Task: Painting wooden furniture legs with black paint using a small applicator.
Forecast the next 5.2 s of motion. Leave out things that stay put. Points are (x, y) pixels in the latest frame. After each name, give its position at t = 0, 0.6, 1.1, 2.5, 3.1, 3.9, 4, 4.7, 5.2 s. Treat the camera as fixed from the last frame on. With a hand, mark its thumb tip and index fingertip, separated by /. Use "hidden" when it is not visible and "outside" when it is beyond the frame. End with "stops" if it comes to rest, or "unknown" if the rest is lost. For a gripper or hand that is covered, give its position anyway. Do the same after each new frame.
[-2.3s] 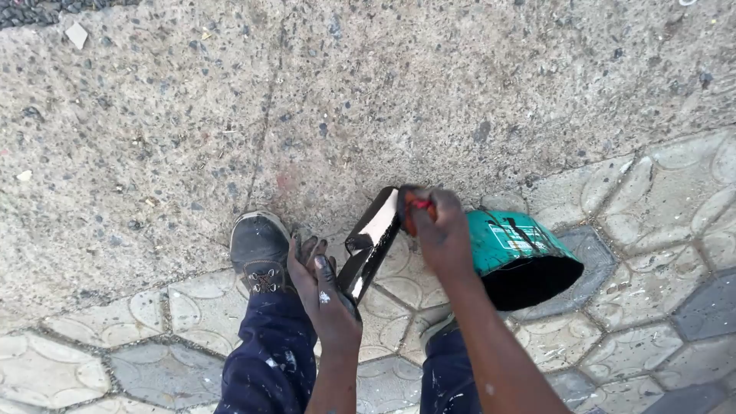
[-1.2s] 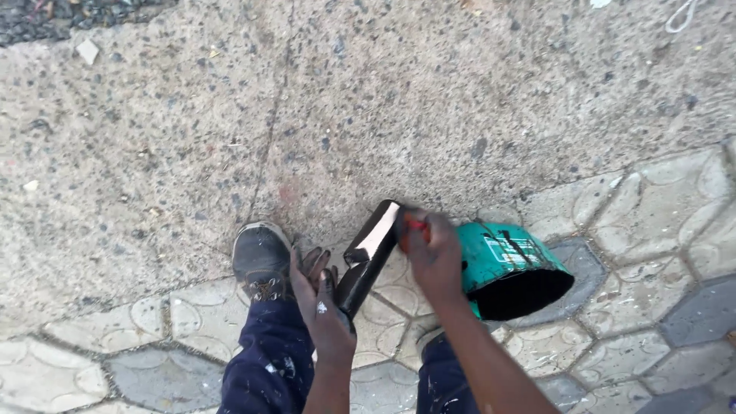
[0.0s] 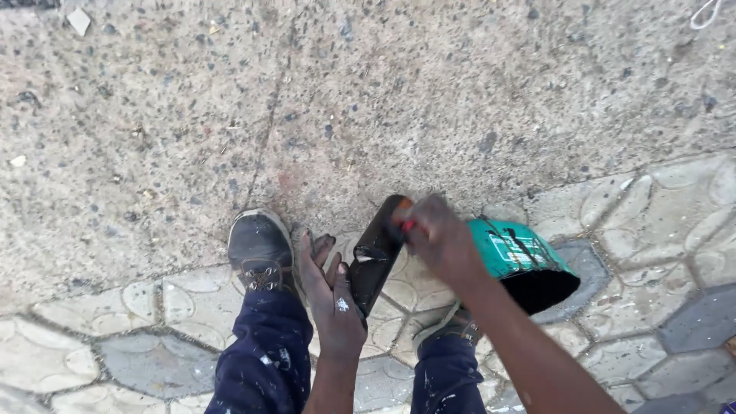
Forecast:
black-painted wooden furniture leg: (376, 253) (372, 255) (371, 251) (355, 238) (346, 240) (362, 232) (362, 220) (415, 11) (415, 11)
orange sponge applicator with red tie: (401, 220) (384, 246) (367, 281) (409, 278) (364, 235) (392, 312) (387, 310) (455, 322) (480, 163)
left hand: (341, 268)/(309, 236) (328, 285)/(302, 254) (367, 300)/(338, 272) (288, 266)/(327, 243) (287, 251)/(307, 228) (305, 239)/(301, 225) (316, 228)/(295, 217) (337, 216)/(335, 198) (379, 6)/outside
right hand: (408, 230)/(399, 222) (389, 263)/(375, 249) (379, 303)/(359, 283) (422, 269)/(419, 261) (360, 239)/(355, 225) (403, 309)/(391, 281) (400, 310)/(384, 275) (479, 317)/(459, 259) (504, 145)/(492, 133)

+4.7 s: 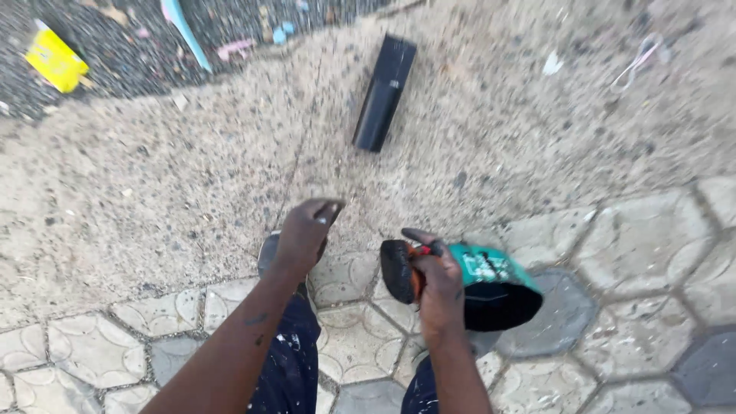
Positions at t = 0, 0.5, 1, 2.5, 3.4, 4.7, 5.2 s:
black-painted wooden furniture leg: (384, 93) (384, 93) (384, 93) (377, 171) (369, 216) (398, 255) (393, 256)
orange sponge applicator with red tie: (404, 269) (421, 175) (433, 115) (425, 218) (404, 256) (479, 270) (472, 291)
left hand: (339, 208)/(341, 202) (366, 96)/(365, 90) (385, 32)/(385, 44) (362, 165)/(360, 149) (346, 247)/(330, 234) (382, 283)/(354, 253) (370, 274)/(344, 251)
right hand: (416, 263)/(408, 231) (432, 163)/(428, 158) (430, 124)/(437, 114) (422, 221)/(427, 210) (410, 251)/(412, 243) (473, 267)/(482, 270) (490, 287)/(484, 290)

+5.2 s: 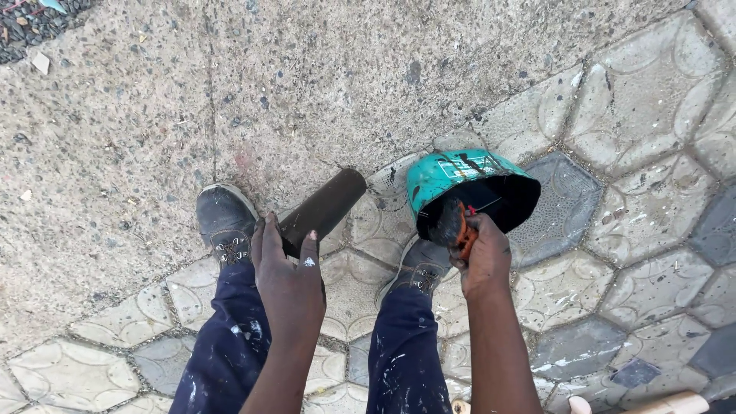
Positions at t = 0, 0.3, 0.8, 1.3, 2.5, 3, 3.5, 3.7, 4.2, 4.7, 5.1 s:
black-painted wooden furniture leg: (321, 213) (322, 208) (302, 201) (304, 194) (297, 201) (297, 197) (293, 201) (298, 202) (307, 205) (309, 205) (314, 211)
orange sponge applicator with red tie: (455, 227) (436, 218) (457, 237) (455, 216) (361, 211) (329, 213) (333, 163) (251, 266) (352, 155) (294, 218) (321, 184)
left hand: (311, 240)/(272, 217) (315, 232)/(270, 219) (296, 220)/(249, 217) (310, 226)/(258, 209) (251, 241)/(263, 232) (266, 241)/(279, 238) (259, 246)/(275, 242) (263, 248)/(276, 244) (275, 253)/(286, 247) (281, 255)/(288, 247) (290, 259)/(294, 248)
right hand: (476, 216)/(469, 221) (447, 214)/(442, 208) (477, 226)/(475, 241) (476, 205)/(461, 206) (381, 200)/(369, 200) (328, 217)/(330, 201) (336, 160)/(338, 156) (249, 264)/(242, 261) (353, 153)/(359, 148) (305, 234)/(284, 219) (320, 186)/(324, 178)

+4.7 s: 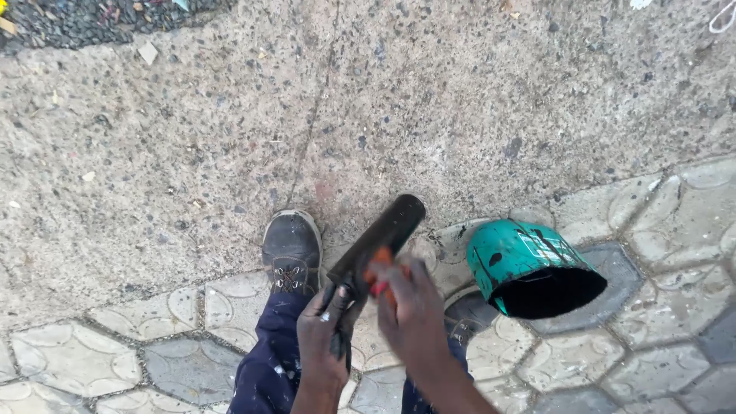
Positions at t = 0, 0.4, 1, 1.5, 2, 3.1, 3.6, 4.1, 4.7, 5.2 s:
black-painted wooden furniture leg: (374, 245) (374, 249) (385, 257) (394, 259) (395, 256) (415, 265) (417, 257) (423, 256) (417, 253) (404, 251)
orange sponge applicator with red tie: (379, 271) (405, 237) (428, 208) (396, 315) (420, 257) (450, 353) (532, 267) (523, 281) (499, 319) (447, 299)
left hand: (340, 293)/(344, 282) (346, 297)/(345, 282) (362, 311)/(359, 290) (373, 311)/(376, 282) (378, 315)/(372, 280) (400, 324)/(403, 291) (401, 313)/(395, 276) (413, 316)/(404, 277) (401, 311)/(395, 274) (377, 300)/(372, 270)
right hand: (387, 290)/(371, 271) (405, 240)/(407, 231) (431, 211)/(434, 197) (395, 341)/(387, 312) (421, 258)/(419, 250) (462, 356)/(466, 333) (533, 267)/(537, 267) (550, 272)/(540, 266) (515, 311)/(501, 299) (468, 291)/(461, 276)

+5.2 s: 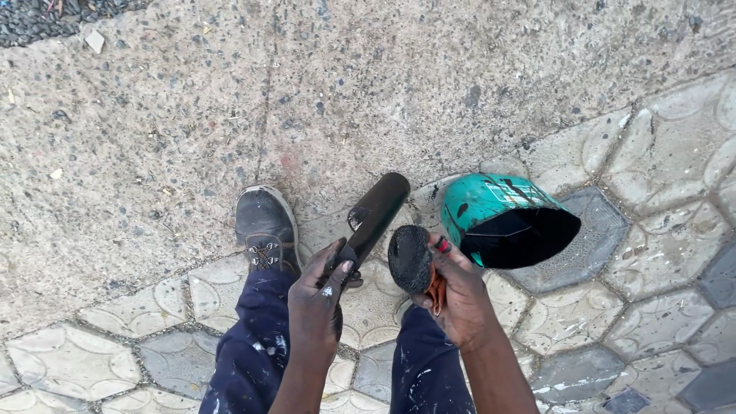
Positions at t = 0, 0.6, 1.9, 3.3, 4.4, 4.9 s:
black-painted wooden furniture leg: (373, 220) (364, 223) (376, 234) (373, 229) (358, 210) (342, 213)
orange sponge applicator with red tie: (417, 261) (397, 209) (409, 198) (411, 183) (347, 261) (388, 182)
left hand: (349, 270)/(343, 242) (342, 271)/(338, 246) (361, 287)/(365, 265) (344, 277)/(346, 256) (323, 262)/(325, 247) (315, 257)/(307, 247)
right hand: (437, 251)/(430, 238) (399, 205)/(399, 200) (411, 199)/(412, 198) (417, 177)/(412, 177) (349, 281)/(342, 258) (389, 182)/(389, 178)

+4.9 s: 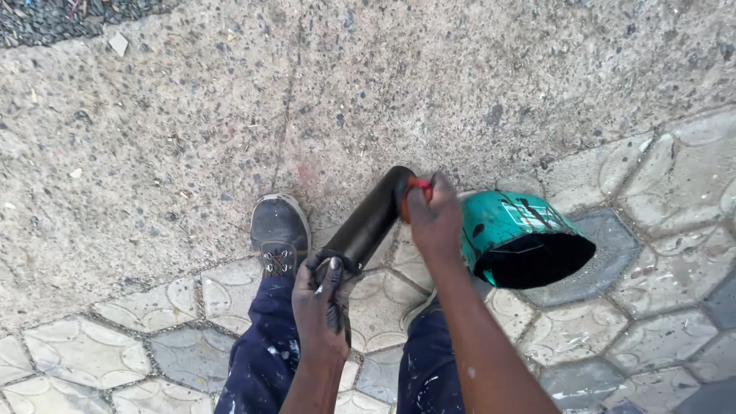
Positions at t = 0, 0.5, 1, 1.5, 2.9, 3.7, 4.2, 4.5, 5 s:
black-painted wooden furniture leg: (366, 223) (366, 212) (371, 208) (381, 213) (407, 212) (378, 200) (363, 194) (365, 196) (391, 207)
orange sponge applicator with red tie: (414, 197) (376, 229) (406, 269) (419, 239) (440, 268) (441, 261) (420, 172) (385, 247) (428, 277)
left hand: (337, 266)/(329, 254) (328, 257)/(314, 247) (337, 250)/(313, 235) (357, 255)/(325, 237) (399, 254)/(364, 241) (339, 237)/(341, 239) (312, 258)/(326, 244) (323, 244)/(335, 239) (368, 241)/(352, 231)
right hand: (415, 196)/(414, 192) (375, 241)/(363, 224) (405, 278)/(403, 260) (419, 234)/(413, 228) (431, 289)/(433, 277) (449, 252)/(447, 239) (431, 159)/(427, 162) (388, 234)/(387, 231) (442, 269)/(441, 264)

